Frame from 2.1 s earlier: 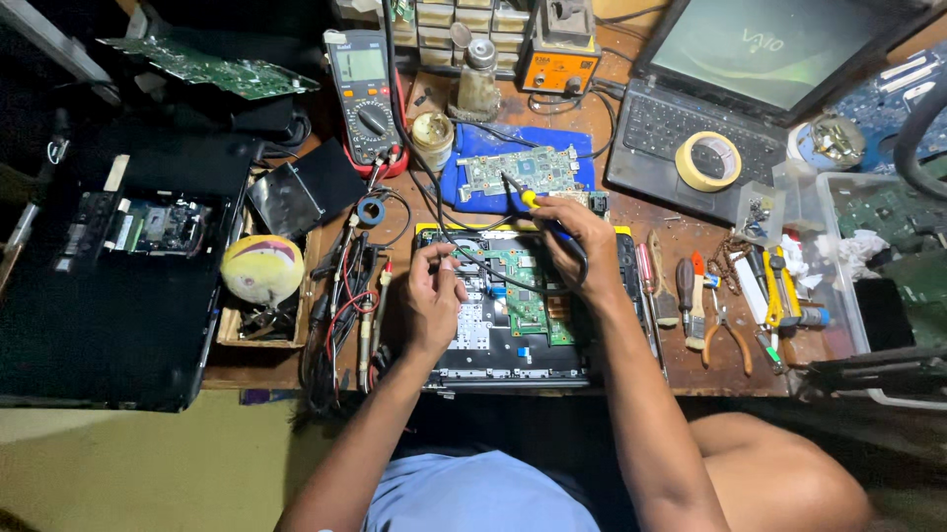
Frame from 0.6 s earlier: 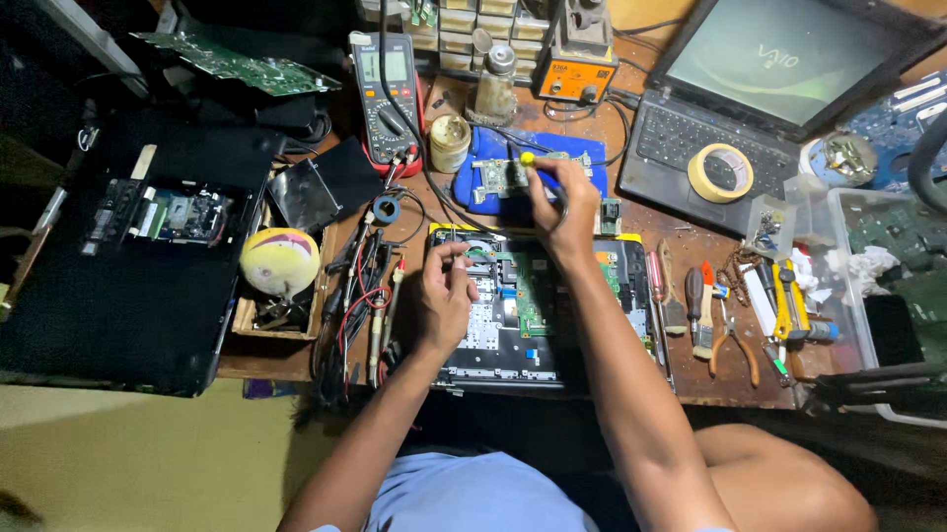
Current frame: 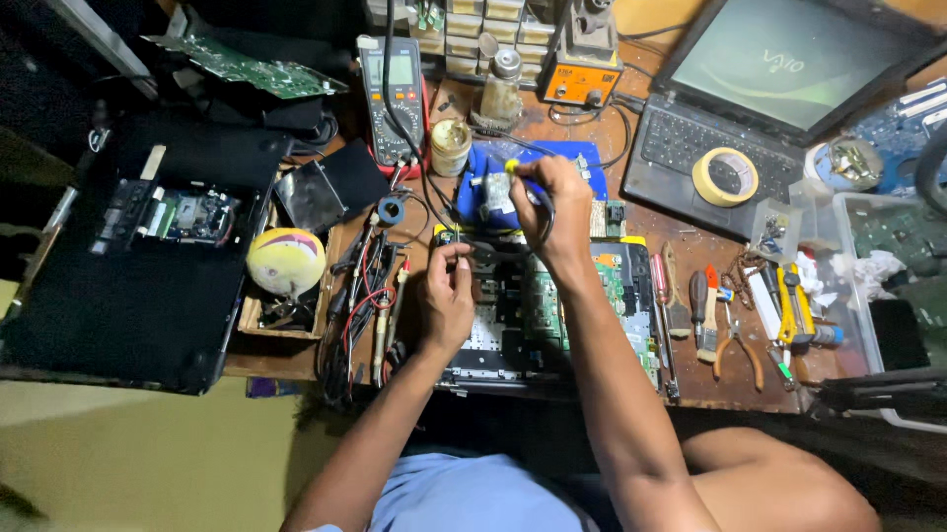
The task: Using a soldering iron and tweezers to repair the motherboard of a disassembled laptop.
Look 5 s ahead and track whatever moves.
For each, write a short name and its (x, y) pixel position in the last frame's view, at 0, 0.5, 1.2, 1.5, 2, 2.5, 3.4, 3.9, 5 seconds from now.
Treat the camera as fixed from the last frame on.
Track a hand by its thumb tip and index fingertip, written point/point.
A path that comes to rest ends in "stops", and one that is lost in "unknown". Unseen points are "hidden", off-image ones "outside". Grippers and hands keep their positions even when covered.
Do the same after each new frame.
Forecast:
yellow and blue soldering iron: (515, 168) (515, 179) (623, 194) (645, 222) (636, 233) (630, 235) (670, 232) (651, 246) (614, 235)
metal tweezers: hidden hidden (465, 264) (462, 263) (462, 263) (462, 263) (447, 209) (414, 136) (419, 139)
left hand: (460, 264)/(467, 253) (459, 264)/(465, 251) (458, 261)/(468, 251) (457, 260)/(466, 250) (458, 261)/(467, 250) (460, 261)/(468, 252) (457, 197)/(455, 174) (432, 130)/(427, 133) (432, 133)/(431, 132)
right hand: (518, 181)/(516, 180) (507, 188)/(513, 190) (640, 213)/(642, 198) (664, 244)/(656, 225) (655, 252)/(643, 234) (651, 254)/(639, 239) (693, 260)/(690, 246) (675, 268)/(671, 258) (633, 252)/(632, 244)

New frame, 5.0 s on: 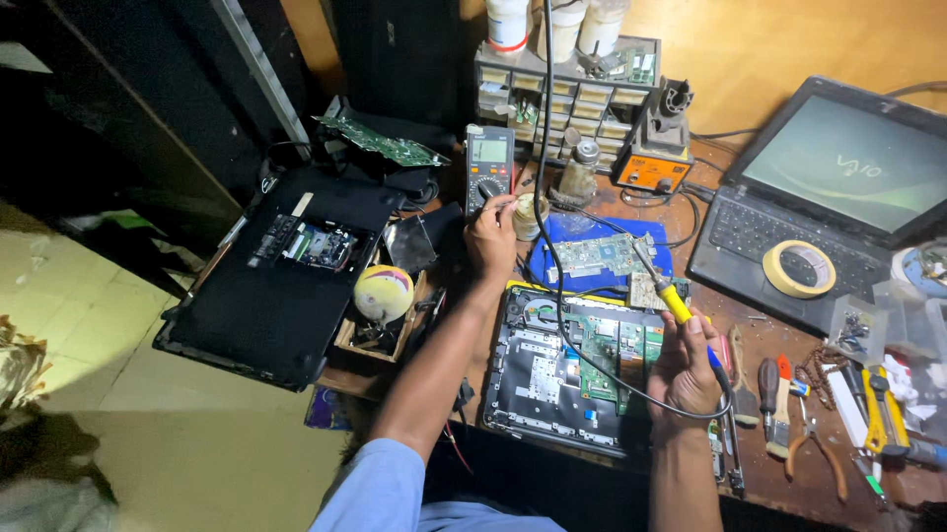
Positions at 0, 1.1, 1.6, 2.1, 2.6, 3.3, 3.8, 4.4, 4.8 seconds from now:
yellow and blue soldering iron: (675, 304) (673, 398) (666, 399) stops
metal tweezers: (505, 205) (572, 347) (579, 354) (582, 352) (584, 353) (585, 347) (587, 348) (588, 348) (592, 340)
left hand: (516, 202)/(515, 200) (592, 348)/(594, 347) (595, 355)/(594, 352) (600, 352)/(600, 349) (598, 351)/(600, 349) (596, 350)/(597, 345) (596, 349)/(598, 345) (598, 351)/(598, 345) (602, 350)/(605, 343)
right hand: (693, 321)/(693, 315) (694, 412)/(696, 412) (692, 418)/(691, 415) (682, 408)/(684, 405) stops

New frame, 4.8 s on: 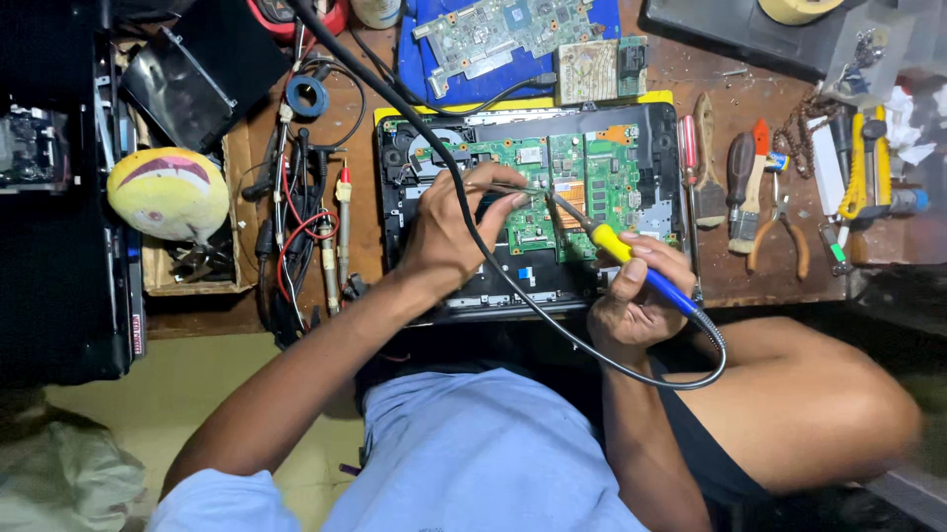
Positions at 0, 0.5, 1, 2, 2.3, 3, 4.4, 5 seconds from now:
right hand: (638, 260)/(640, 253) (633, 256)/(636, 252) (631, 257)/(634, 251) (622, 258)/(625, 251) (618, 258)/(624, 251) (614, 259)/(619, 255) (614, 264)/(621, 255) (626, 272)/(634, 261)

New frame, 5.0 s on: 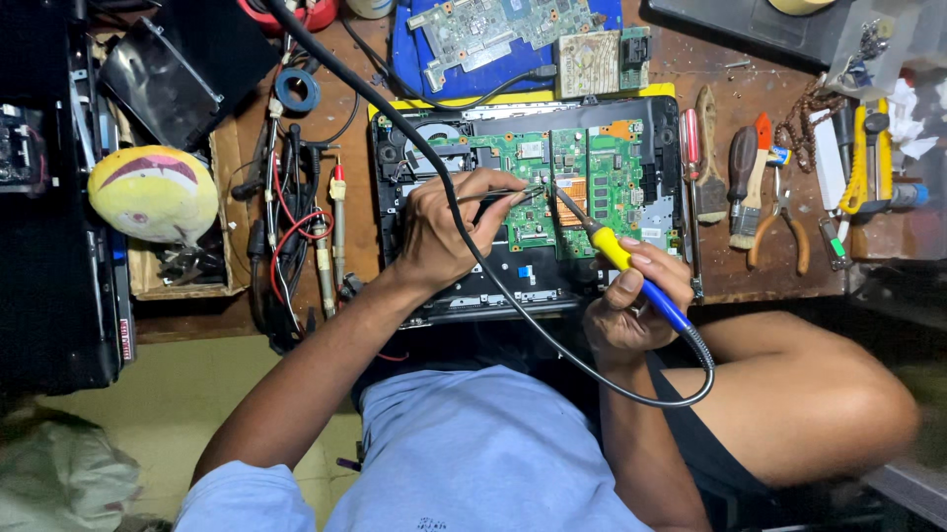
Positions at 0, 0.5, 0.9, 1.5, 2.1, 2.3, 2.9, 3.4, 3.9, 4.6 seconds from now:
yellow and blue soldering iron: (611, 247) (611, 247) (610, 248) (566, 257) (533, 251) (531, 250) (529, 252) (533, 252) stops
metal tweezers: (499, 194) (498, 194) (498, 194) (471, 188) (480, 188) (480, 189) (485, 189) (501, 189) (510, 189) (511, 184)
left hand: (519, 191)/(526, 184) (518, 192)/(525, 185) (519, 188)/(524, 184) (505, 186)/(511, 176) (509, 188)/(513, 178) (507, 186)/(512, 180) (511, 189)/(516, 182) (527, 191)/(534, 179) (537, 192)/(546, 175) (540, 187)/(547, 171)
right hand: (633, 272)/(640, 261) (633, 273)/(638, 262) (632, 275)/(638, 264) (550, 294)/(558, 278) (507, 281)/(508, 265) (506, 278)/(507, 262) (499, 279)/(501, 267) (504, 281)/(509, 268) (508, 286)/(512, 273) (513, 279)/(518, 267)

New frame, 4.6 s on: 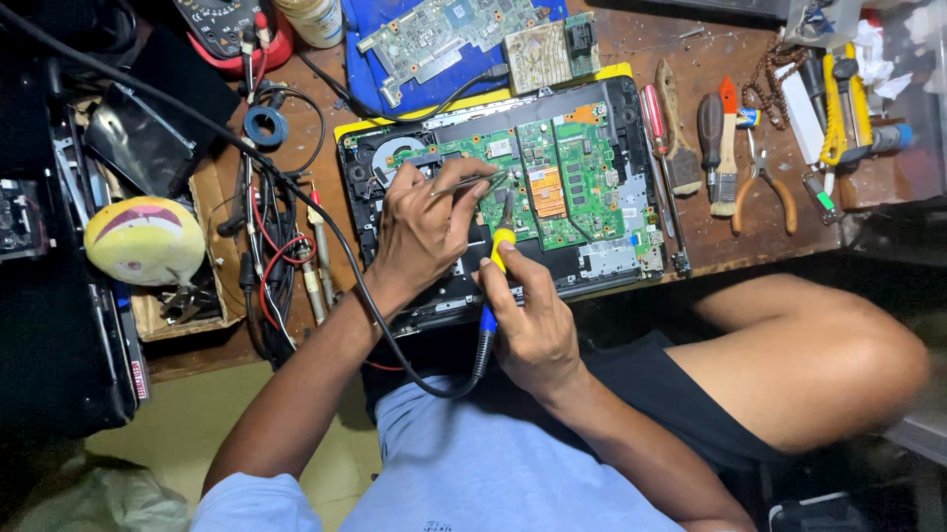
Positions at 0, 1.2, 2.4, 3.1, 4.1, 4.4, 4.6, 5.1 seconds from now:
yellow and blue soldering iron: (503, 244) (506, 243) (507, 244) (577, 246) (592, 227) stops
metal tweezers: (463, 183) (476, 189) (483, 196) stops
left hand: (492, 182)/(496, 166) (501, 194)/(505, 179) (501, 195)/(504, 185) stops
right hand: (481, 275)/(482, 262) (486, 275)/(486, 260) (484, 276)/(486, 260) (600, 268)/(601, 252) (627, 238)/(621, 234) stops

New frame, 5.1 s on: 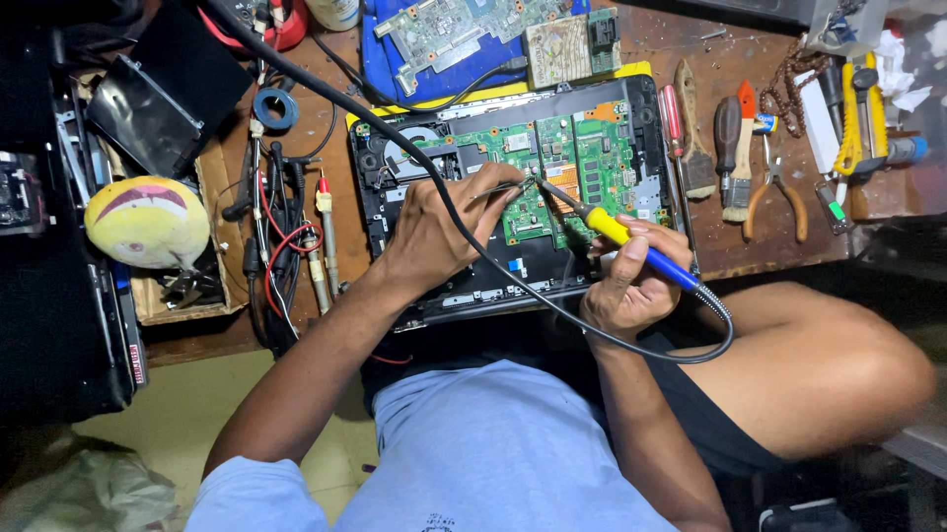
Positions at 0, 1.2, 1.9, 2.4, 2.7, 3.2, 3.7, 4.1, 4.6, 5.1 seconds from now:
yellow and blue soldering iron: (608, 226) (606, 226) (605, 226) (546, 250) (535, 242) (533, 239) (598, 237) (607, 234) (602, 233) (598, 232)
metal tweezers: (499, 189) (499, 189) (497, 189) (497, 189) (496, 189) (495, 189) (468, 170) (455, 171) stops
left hand: (505, 192)/(517, 184) (507, 193)/(517, 187) (505, 191)/(515, 186) (510, 191)/(519, 182) (511, 190)/(520, 180) (510, 190)/(519, 180) (493, 171)/(500, 161) (484, 168)/(492, 162) (477, 175)/(487, 162) (476, 174)/(489, 161)
right hand: (645, 241)/(638, 235) (644, 238)/(636, 235) (641, 239)/(633, 233) (540, 279)/(544, 272) (520, 268)/(518, 257) (516, 265)/(516, 253) (620, 256)/(624, 245) (638, 246)/(638, 245) stops

